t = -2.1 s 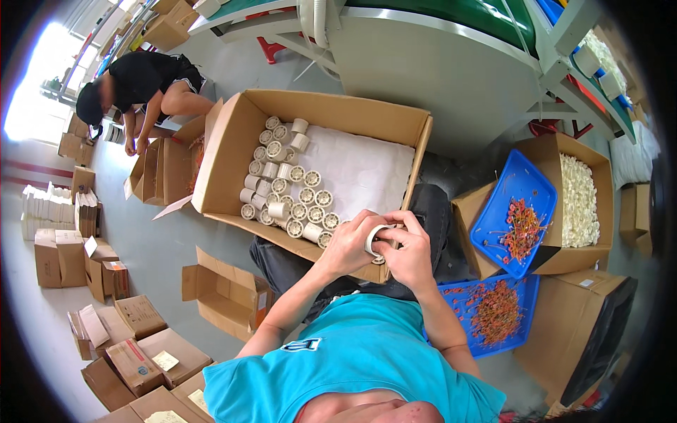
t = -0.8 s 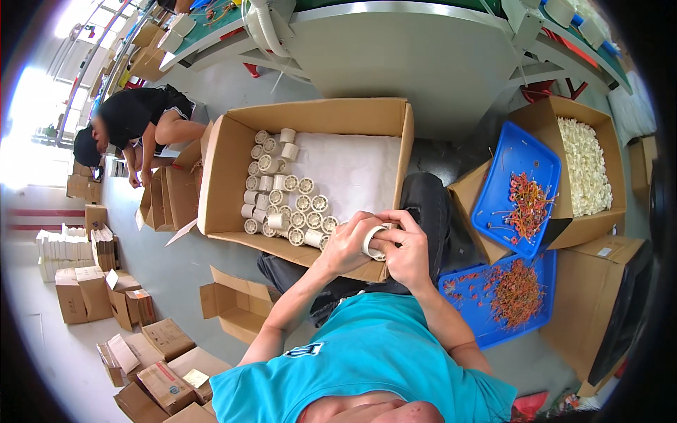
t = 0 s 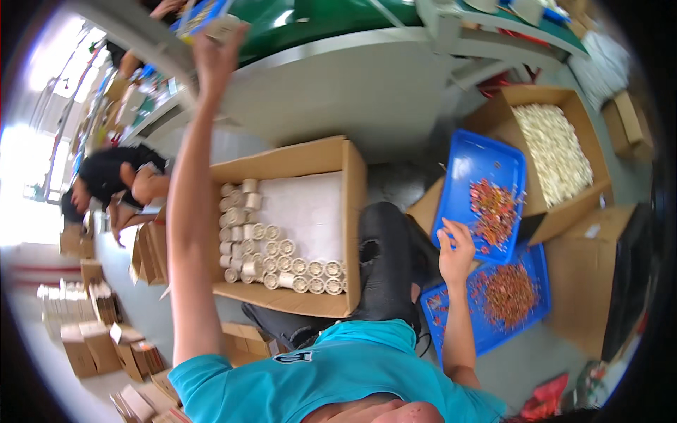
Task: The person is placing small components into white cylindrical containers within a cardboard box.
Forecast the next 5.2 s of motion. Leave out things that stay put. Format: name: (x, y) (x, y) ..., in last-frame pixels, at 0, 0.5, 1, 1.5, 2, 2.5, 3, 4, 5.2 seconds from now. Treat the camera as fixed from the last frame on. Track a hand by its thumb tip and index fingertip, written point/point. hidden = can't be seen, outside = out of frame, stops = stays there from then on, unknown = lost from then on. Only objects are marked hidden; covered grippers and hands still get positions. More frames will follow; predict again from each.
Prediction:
white cylindrical socket housing: (333, 270) (333, 270) (334, 268) (309, 249) (337, 306) (297, 283) (306, 275) (324, 273) (331, 268)
small red wired component: hidden hidden hidden (501, 219) (385, 261) (365, 249) (345, 276) hidden hidden
left hand: (246, 32)/(224, 29) (260, 39)/(236, 18) (346, 284)/(347, 258) (323, 265)/(325, 233) (355, 306)/(356, 284) (335, 292)/(321, 261) (333, 267)/(309, 244) (338, 264)/(331, 252) (344, 257)/(329, 246)
right hand: (440, 232)/(443, 220) (474, 211)/(479, 210) (484, 211)/(488, 209) (501, 227)/(505, 216) (398, 261)/(393, 244) (380, 252)/(376, 242) (354, 281)/(352, 271) (329, 274)/(328, 265) (332, 267)/(330, 257)

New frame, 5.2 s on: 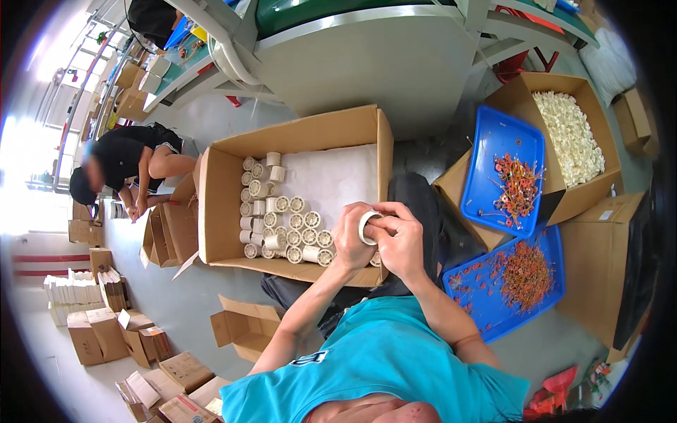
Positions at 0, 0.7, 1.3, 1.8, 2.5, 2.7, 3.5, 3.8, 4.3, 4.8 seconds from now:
white cylindrical socket housing: (370, 227) outside outside outside outside outside hidden hidden hidden hidden
white cylindrical socket housing: (277, 173) (277, 173) (277, 173) (274, 174) (272, 234) (309, 269) (308, 255) (310, 255) (324, 255) (331, 254)
small red wired component: hidden hidden (529, 190) (472, 195) (365, 205) (344, 226) (334, 247) (335, 248) hidden hidden
left hand: (381, 220)/(369, 205) outside (318, 123)/(308, 105) (286, 168)/(279, 165) (310, 235)/(298, 216) (335, 268)/(314, 250) (327, 248)/(298, 237) (330, 247)/(300, 238) (338, 250)/(321, 236) (346, 250)/(330, 234)
right hand: (370, 228)/(368, 218) (473, 214)/(477, 210) (525, 194)/(528, 183) (506, 195)/(505, 184) (371, 210)/(366, 195) (352, 232)/(345, 221) (346, 252)/(341, 238) (344, 253)/(340, 239) (329, 258)/(324, 248) (334, 256)/(327, 247)

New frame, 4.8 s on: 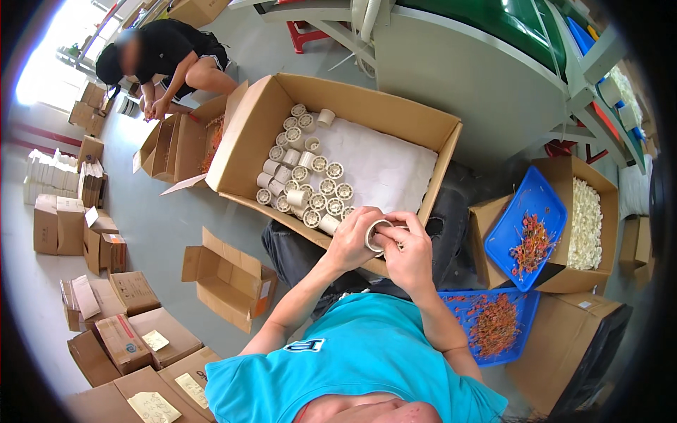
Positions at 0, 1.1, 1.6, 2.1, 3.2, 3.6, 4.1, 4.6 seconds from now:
white cylindrical socket housing: (378, 236) (421, 223) outside hidden hidden hidden hidden hidden
white cylindrical socket housing: (371, 222) (371, 222) (371, 222) (371, 222) (386, 203) (382, 236) (386, 229) (388, 229)
small red wired component: hidden hidden hidden hidden (466, 225) (420, 226) (437, 215) (418, 223)
left hand: (383, 237)/(383, 216) (405, 226)/(420, 201) outside outside (382, 213)/(395, 191) (395, 247)/(392, 219) (397, 237)/(388, 209) (404, 238)/(393, 206)
right hand: (378, 238)/(376, 227) (416, 223)/(416, 213) (512, 240)/(515, 236) (513, 222)/(516, 221) (476, 234)/(477, 221) (427, 230)/(423, 219) (447, 224)/(453, 213) (427, 229)/(431, 219)

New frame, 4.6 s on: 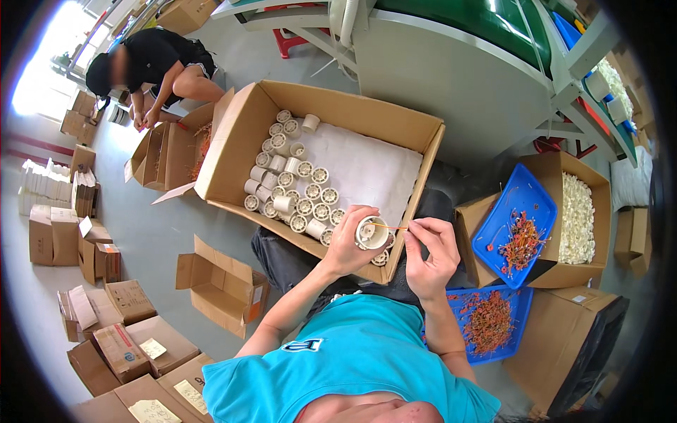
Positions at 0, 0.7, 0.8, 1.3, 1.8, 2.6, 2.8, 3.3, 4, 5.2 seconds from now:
white cylindrical socket housing: (371, 233) (383, 236) (383, 235) (387, 237) (391, 235) (421, 1) outside outside outside hidden
white cylindrical socket housing: (310, 123) (310, 123) (310, 123) (310, 123) (310, 123) (310, 123) (310, 123) (310, 123) (318, 116) (334, 281)
small red wired component: hidden hidden hidden hidden hidden hidden hidden (515, 236) hidden (371, 261)
left hand: (388, 241)/(376, 210) (389, 238)/(387, 217) (387, 240)/(387, 219) (388, 241)/(390, 219) (385, 238)/(394, 218) (437, 14)/outside outside (368, 94)/(371, 80) (328, 125)/(318, 112) (347, 306)/(350, 279)
right hand: (408, 233)/(411, 223) (386, 238)/(386, 226) (384, 238)/(385, 227) (386, 240)/(387, 230) (389, 236)/(390, 229) (489, 247)/(496, 245) (480, 253)/(484, 250) (509, 241)/(514, 236) (494, 266)/(501, 260) (376, 263)/(372, 254)

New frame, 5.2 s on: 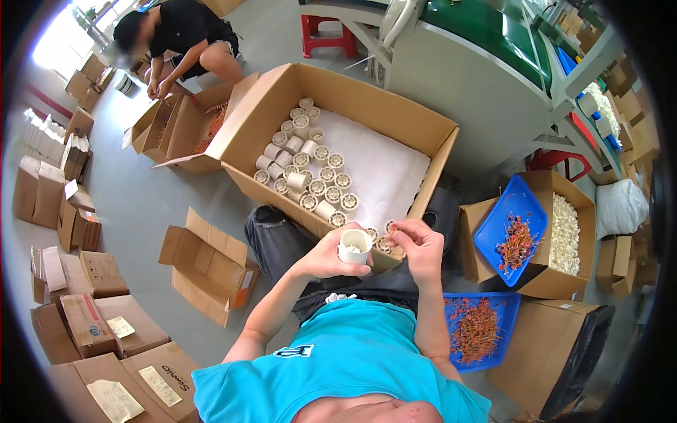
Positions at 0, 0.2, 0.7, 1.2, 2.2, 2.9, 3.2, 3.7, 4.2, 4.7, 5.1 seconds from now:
white cylindrical socket housing: (354, 246) (347, 252) (356, 252) (362, 251) (348, 257) (415, 102) outside hidden hidden hidden hidden
white cylindrical socket housing: (335, 161) (335, 161) (335, 161) (335, 161) (335, 161) (335, 161) (335, 161) (335, 161) (339, 163) (346, 155) (353, 148)
small red wired component: (391, 232) (391, 236) (383, 256) hidden hidden hidden hidden hidden hidden hidden hidden
left hand: (367, 273)/(369, 248) (360, 259)/(357, 236) (367, 252)/(361, 234) (372, 258)/(369, 236) (362, 265)/(363, 247) (415, 126)/(415, 89) (460, 9)/(460, 5) (435, 53)/(442, 31) (336, 182)/(341, 160) (350, 163)/(346, 147) (357, 162)/(352, 144)
right hand: (395, 234)/(392, 224) (399, 237)/(398, 228) (395, 259)/(396, 249) (368, 258)/(368, 247) (354, 260)/(352, 252) (432, 228)/(438, 217) (435, 237)/(436, 230) (471, 234)/(474, 229) (516, 222)/(519, 223) (536, 240)/(548, 236) (465, 215)/(468, 207)

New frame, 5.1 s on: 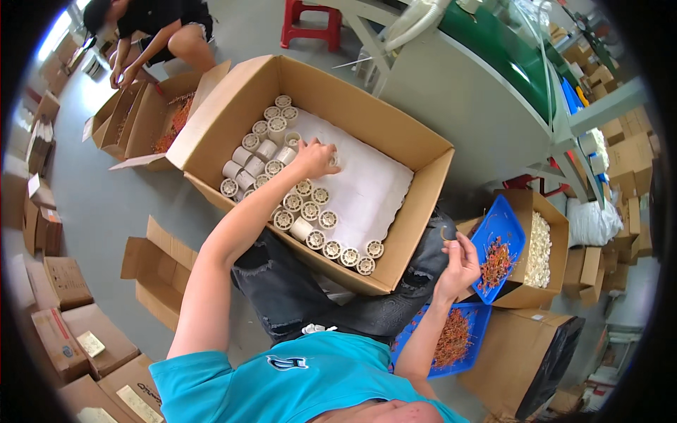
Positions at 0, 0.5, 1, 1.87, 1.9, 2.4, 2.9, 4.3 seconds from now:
white cylindrical socket housing: (333, 160) (367, 215) (362, 234) (368, 225) (367, 225) (367, 232) (370, 239) (377, 252)
small red wired component: (445, 237) (409, 233) (398, 237) (398, 238) (398, 238) (390, 238) hidden hidden
left hand: (336, 173)/(330, 153) (372, 241)/(381, 207) (359, 260)/(370, 236) (363, 241)/(381, 211) (364, 241)/(381, 211) (365, 248)/(370, 207) (369, 248)/(377, 223) (359, 254)/(378, 234)
right hand: (455, 242)/(459, 233) (413, 238)/(412, 226) (400, 239)/(404, 229) (405, 240)/(411, 231) (405, 240)/(411, 231) (394, 243)/(399, 232) (368, 242)/(368, 231) (365, 248)/(368, 239)

